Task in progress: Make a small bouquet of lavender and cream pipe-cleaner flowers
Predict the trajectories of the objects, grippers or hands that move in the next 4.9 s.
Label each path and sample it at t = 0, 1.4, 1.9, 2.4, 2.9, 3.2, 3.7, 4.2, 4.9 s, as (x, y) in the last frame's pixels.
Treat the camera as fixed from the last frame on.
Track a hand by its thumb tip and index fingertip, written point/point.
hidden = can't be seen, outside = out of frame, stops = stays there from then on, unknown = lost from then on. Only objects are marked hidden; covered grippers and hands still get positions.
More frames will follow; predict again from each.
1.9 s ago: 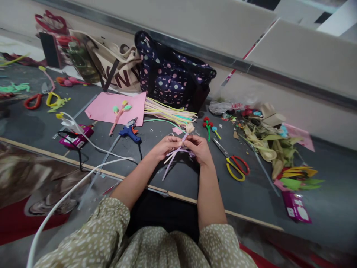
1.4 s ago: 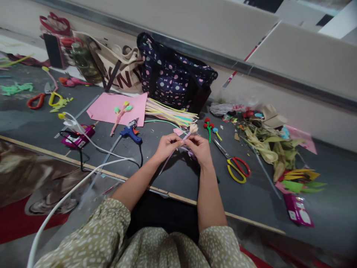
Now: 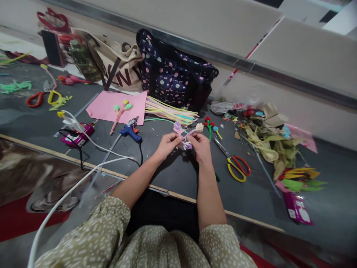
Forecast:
left hand: (185, 138)/(182, 142) (185, 145)/(182, 134) (182, 137)/(180, 140) (182, 138)/(180, 138) (184, 139)/(181, 139) (183, 138)/(180, 139) (183, 141)/(180, 144) (181, 145)/(180, 146) (184, 144)/(182, 136)
right hand: (188, 136)/(189, 137) (189, 134)/(191, 136) (184, 136)/(186, 136) (184, 138)/(184, 137) (186, 136)/(186, 137) (186, 137)/(185, 137) (188, 140)/(186, 141) (183, 146)/(182, 143) (187, 136)/(188, 137)

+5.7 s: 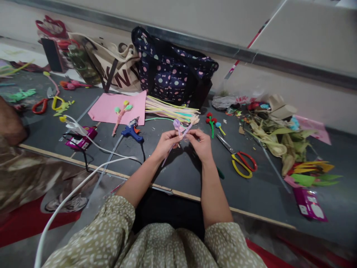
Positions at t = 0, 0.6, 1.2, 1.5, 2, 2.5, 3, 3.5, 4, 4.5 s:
lavender and cream pipe-cleaner flower bouquet: (184, 133) (186, 140) (187, 134) (185, 133) (184, 133) (185, 133) (183, 132) (182, 133) (183, 134) (185, 140)
left hand: (185, 137)/(183, 138) (184, 145)/(182, 146) (184, 143)/(183, 134) (179, 138)/(181, 138) (183, 136)/(180, 141) (184, 136)/(182, 138) (183, 135)/(180, 136) (184, 137)/(180, 137) (184, 136)/(180, 137) (185, 141)/(184, 141)
right hand: (187, 135)/(186, 135) (188, 143)/(185, 142) (187, 136)/(188, 136) (186, 136)/(186, 136) (186, 136)/(184, 136) (187, 136)/(186, 137) (185, 136)/(184, 137) (185, 135)/(185, 137) (186, 137)/(184, 138) (187, 143)/(186, 140)

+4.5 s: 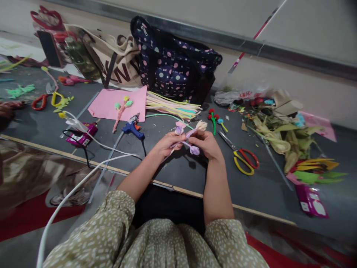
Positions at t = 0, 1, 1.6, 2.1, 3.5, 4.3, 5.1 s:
lavender and cream pipe-cleaner flower bouquet: (186, 137) (186, 131) (184, 129) (184, 130) (186, 136) (187, 131) (185, 127)
left hand: (187, 138)/(185, 138) (183, 135)/(185, 133) (184, 133)/(182, 138) (186, 135)/(184, 135) (187, 138)/(187, 141) (185, 136)/(178, 123) (182, 130)/(180, 134)
right hand: (189, 140)/(187, 137) (187, 132)/(189, 132) (185, 132)/(186, 133) (187, 133)/(187, 134) (188, 138)/(188, 138) (189, 131)/(189, 132) (185, 131)/(185, 133)

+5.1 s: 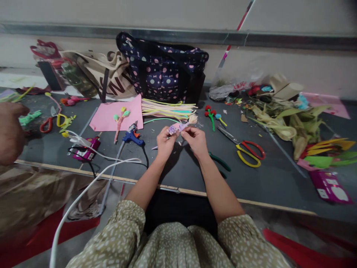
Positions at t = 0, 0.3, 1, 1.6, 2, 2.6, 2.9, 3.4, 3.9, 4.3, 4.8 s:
left hand: (179, 132)/(177, 136) (181, 133)/(178, 132) (187, 130)/(184, 131) (188, 127)/(185, 130) (182, 129)/(183, 129) (181, 133)/(182, 134) (178, 139)/(172, 130) (179, 133)/(180, 135) (184, 133)/(182, 134) (184, 135)/(181, 136) (181, 131)/(179, 132)
right hand: (182, 132)/(182, 135) (182, 132)/(181, 133) (189, 130)/(188, 132) (188, 127)/(187, 128) (183, 128)/(181, 127) (182, 132)/(182, 131) (183, 130)/(184, 133) (183, 132)/(184, 134) (186, 132)/(183, 133) (183, 133)/(183, 135) (187, 130)/(184, 132)

